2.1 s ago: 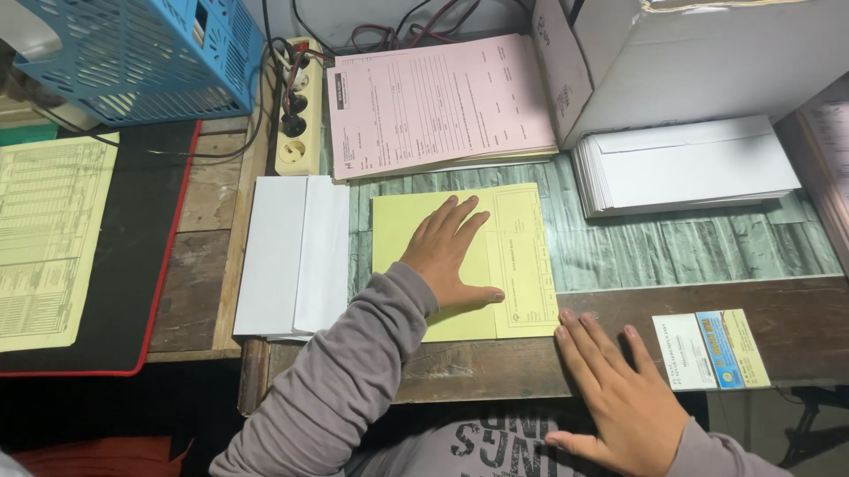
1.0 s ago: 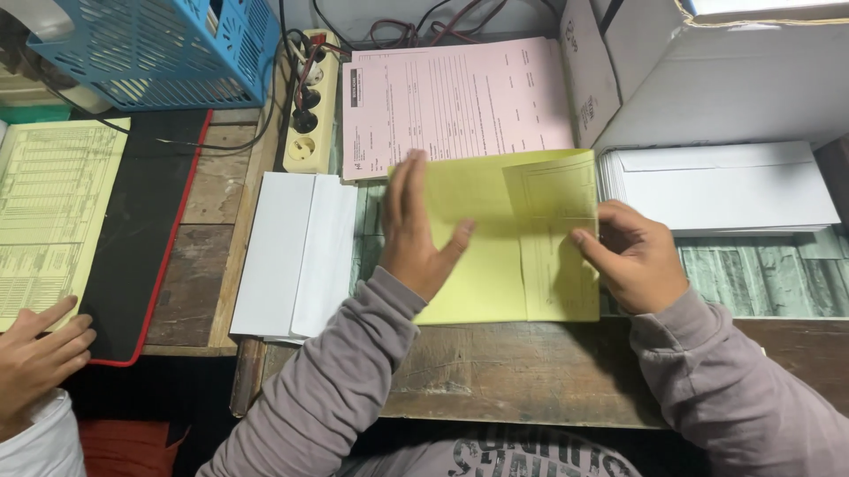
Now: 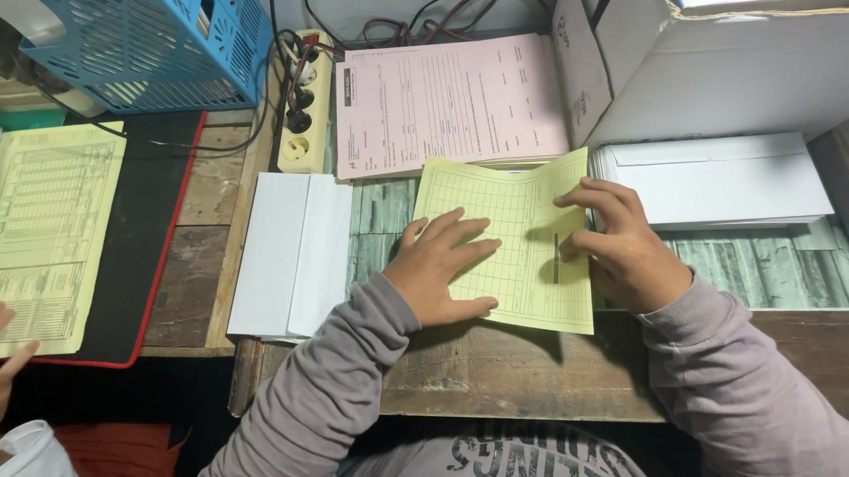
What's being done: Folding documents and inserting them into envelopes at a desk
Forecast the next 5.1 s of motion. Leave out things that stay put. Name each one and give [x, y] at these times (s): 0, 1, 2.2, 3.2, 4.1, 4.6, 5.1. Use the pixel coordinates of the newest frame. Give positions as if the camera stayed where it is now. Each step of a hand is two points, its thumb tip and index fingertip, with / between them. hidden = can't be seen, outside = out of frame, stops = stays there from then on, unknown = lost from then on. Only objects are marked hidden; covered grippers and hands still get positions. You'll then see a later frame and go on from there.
yellow paper form: [501, 242] [494, 266] [477, 263] stops
left hand: [493, 306]/[497, 249] [492, 315]/[474, 277] [487, 293]/[481, 220] stops
right hand: [583, 252]/[570, 255] [524, 275]/[508, 237] [517, 306]/[511, 230] [524, 306]/[514, 236] stops

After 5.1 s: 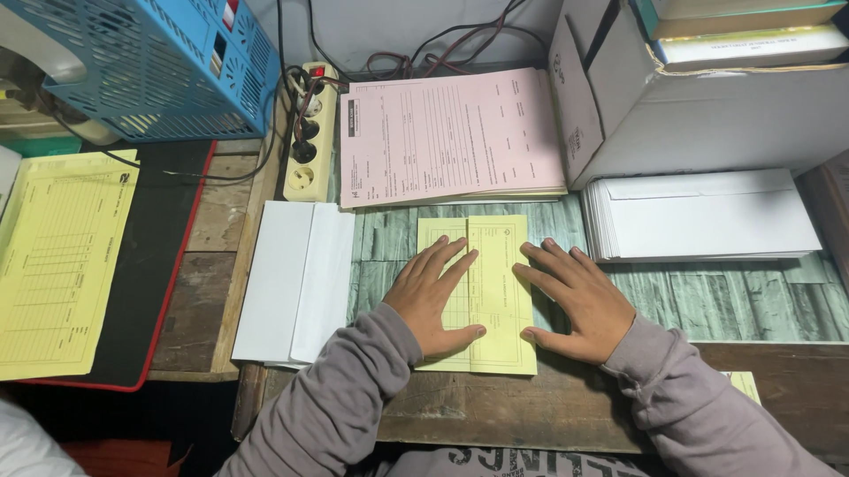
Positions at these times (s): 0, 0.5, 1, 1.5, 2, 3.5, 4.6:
left hand: [482, 333]/[474, 254] [484, 332]/[475, 254] [485, 334]/[476, 254] [483, 337]/[478, 259] [483, 332]/[484, 258] [494, 358]/[490, 247] [496, 359]/[496, 248]
right hand: [522, 334]/[514, 271] [523, 335]/[515, 269] [525, 337]/[516, 267] [523, 335]/[513, 268] [523, 331]/[513, 268] [498, 288]/[514, 222] [511, 292]/[532, 219]

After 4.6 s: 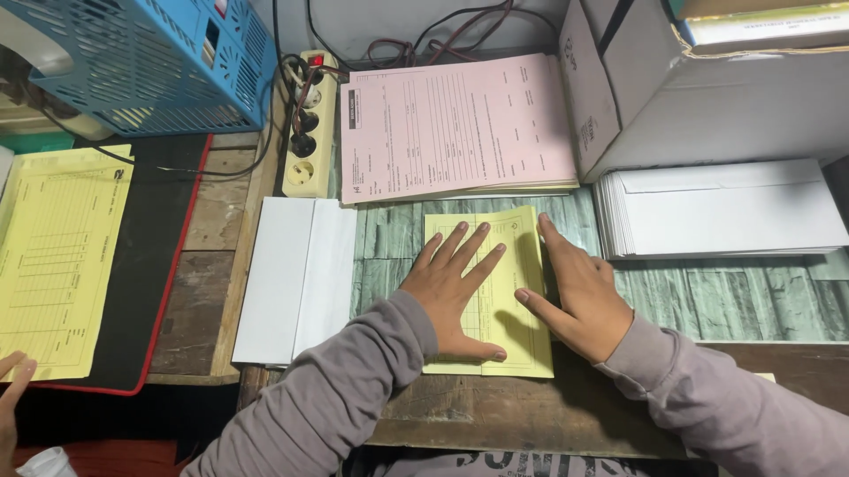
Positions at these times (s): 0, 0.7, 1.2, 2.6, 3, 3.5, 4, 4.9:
yellow paper form: [487, 291] [506, 265] [487, 295] [503, 295] stops
left hand: [502, 362]/[503, 247] [416, 224]/[440, 221] [453, 267]/[431, 218] [500, 311]/[508, 263] [501, 325]/[511, 266] [499, 331]/[512, 267] stops
right hand: [518, 292]/[540, 216] [549, 290]/[559, 267] [545, 287]/[521, 273] [535, 334]/[530, 226] [529, 346]/[525, 234] [522, 351]/[523, 239] [513, 349]/[520, 245] [496, 349]/[503, 250]

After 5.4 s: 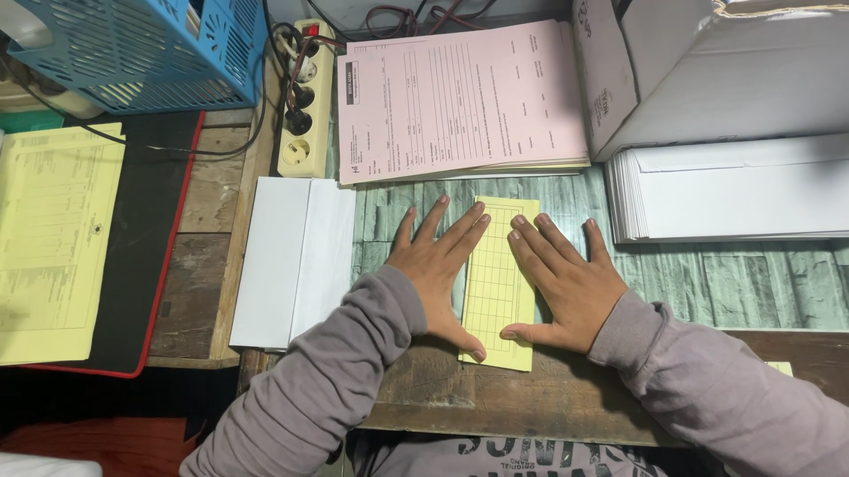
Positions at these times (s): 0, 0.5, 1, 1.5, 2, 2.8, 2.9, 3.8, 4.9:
yellow paper form: [501, 282] [485, 289] [483, 293] [488, 291] [492, 298] [516, 285] [515, 283] [507, 275] [496, 351]
white envelope: [746, 186] [746, 186] [746, 186] [746, 186] [746, 186] [746, 186] [746, 186] [741, 185] [544, 277]
left hand: [488, 358]/[487, 218] [480, 365]/[486, 216] [480, 364]/[484, 212] [476, 391]/[485, 270] [487, 410]/[434, 403] [520, 305]/[525, 270] [526, 304]/[530, 274] [532, 312]/[531, 289] [530, 300]/[513, 290]
right hand: [500, 339]/[509, 235] [499, 385]/[459, 326] [493, 300]/[468, 235] [490, 269]/[467, 208] [495, 266]/[470, 209] [575, 217]/[562, 192] [570, 246]/[555, 214] [702, 228]/[706, 222] [556, 252]/[560, 190]

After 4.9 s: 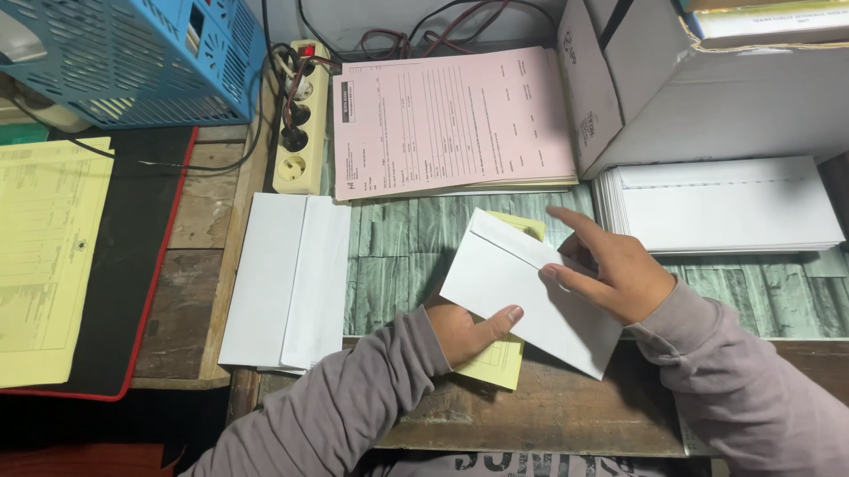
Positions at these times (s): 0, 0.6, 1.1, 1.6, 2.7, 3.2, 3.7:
white envelope: [537, 293] [538, 246] [515, 265] [504, 242] [506, 266] stops
left hand: [527, 317]/[508, 307] [522, 339]/[544, 281] [466, 305]/[492, 278] [460, 272]/[464, 233] [497, 289]/[454, 247] [509, 329]/[436, 206] [510, 312]/[440, 202]
right hand: [549, 269]/[552, 209] [584, 237]/[565, 221] [549, 265]/[536, 230] [554, 274]/[530, 240] [541, 280]/[529, 263] [499, 294]/[499, 290] [508, 300]/[503, 266]

